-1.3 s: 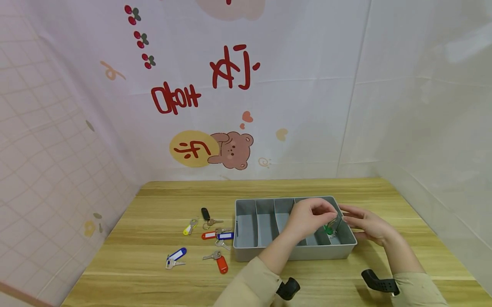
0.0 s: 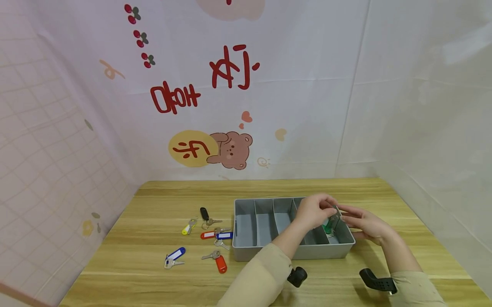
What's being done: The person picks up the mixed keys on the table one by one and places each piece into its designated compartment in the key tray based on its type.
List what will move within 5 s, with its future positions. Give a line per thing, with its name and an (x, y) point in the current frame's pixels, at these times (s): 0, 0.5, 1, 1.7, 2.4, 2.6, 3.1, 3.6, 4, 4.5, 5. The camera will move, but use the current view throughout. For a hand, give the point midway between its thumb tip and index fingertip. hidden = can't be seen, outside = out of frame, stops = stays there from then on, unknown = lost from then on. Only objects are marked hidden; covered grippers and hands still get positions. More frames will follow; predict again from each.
key with green tag: (335, 221) (330, 234) stops
left hand: (339, 210) (340, 208) (334, 206) (327, 206) (314, 203) (306, 203) (283, 200) (266, 202) (253, 204) (234, 208) (220, 214)

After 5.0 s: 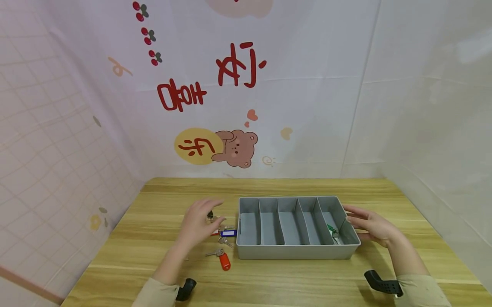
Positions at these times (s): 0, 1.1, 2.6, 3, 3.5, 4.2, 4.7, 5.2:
left hand: (224, 212) (198, 225) (176, 251) (175, 257) (174, 260) stops

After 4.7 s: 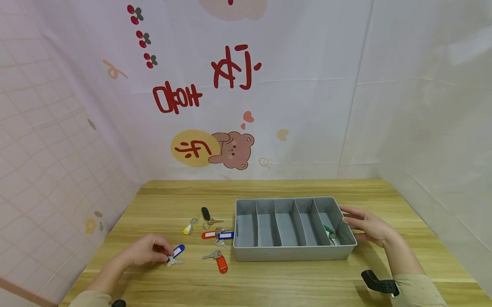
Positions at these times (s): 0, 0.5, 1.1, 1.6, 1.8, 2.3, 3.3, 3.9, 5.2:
key with blue tag: (175, 255) (174, 255) (175, 253) (170, 252) (171, 247) (172, 242) (179, 225) (186, 218) (219, 209)
left hand: (168, 261) (167, 261) (169, 252) (170, 243) (170, 240) (169, 234) (176, 218) (183, 210) (218, 200)

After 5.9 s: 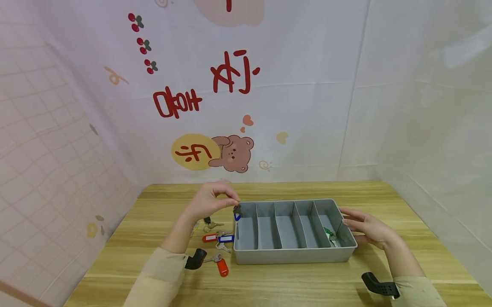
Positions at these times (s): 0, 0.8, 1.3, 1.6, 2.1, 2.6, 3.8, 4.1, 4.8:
key with blue tag: (238, 212) (261, 215) (277, 215) (284, 217) (296, 218) (307, 215) (312, 212) (303, 222) (303, 222)
left hand: (239, 203) (264, 205) (280, 204) (288, 206) (302, 207) (314, 203) stops

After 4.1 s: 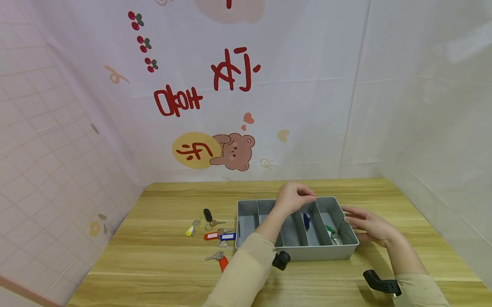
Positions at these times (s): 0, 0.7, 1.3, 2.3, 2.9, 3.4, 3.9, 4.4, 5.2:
left hand: (317, 198) (318, 198) (317, 202) (296, 203) (284, 206) (280, 212) (272, 220) (249, 224) (224, 229)

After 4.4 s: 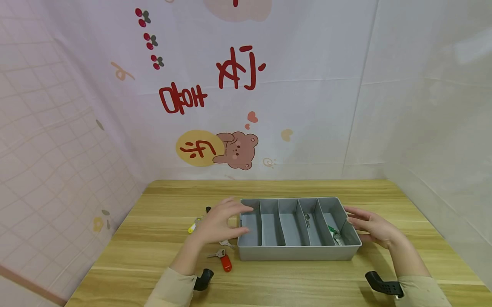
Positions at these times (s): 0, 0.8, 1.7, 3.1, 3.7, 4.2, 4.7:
key with blue tag: (228, 243) (228, 243) (228, 243) (229, 237) (229, 236) (227, 234) (224, 227)
left hand: (252, 223) (227, 227) (225, 235) (223, 240) (225, 236) (226, 232) (222, 224)

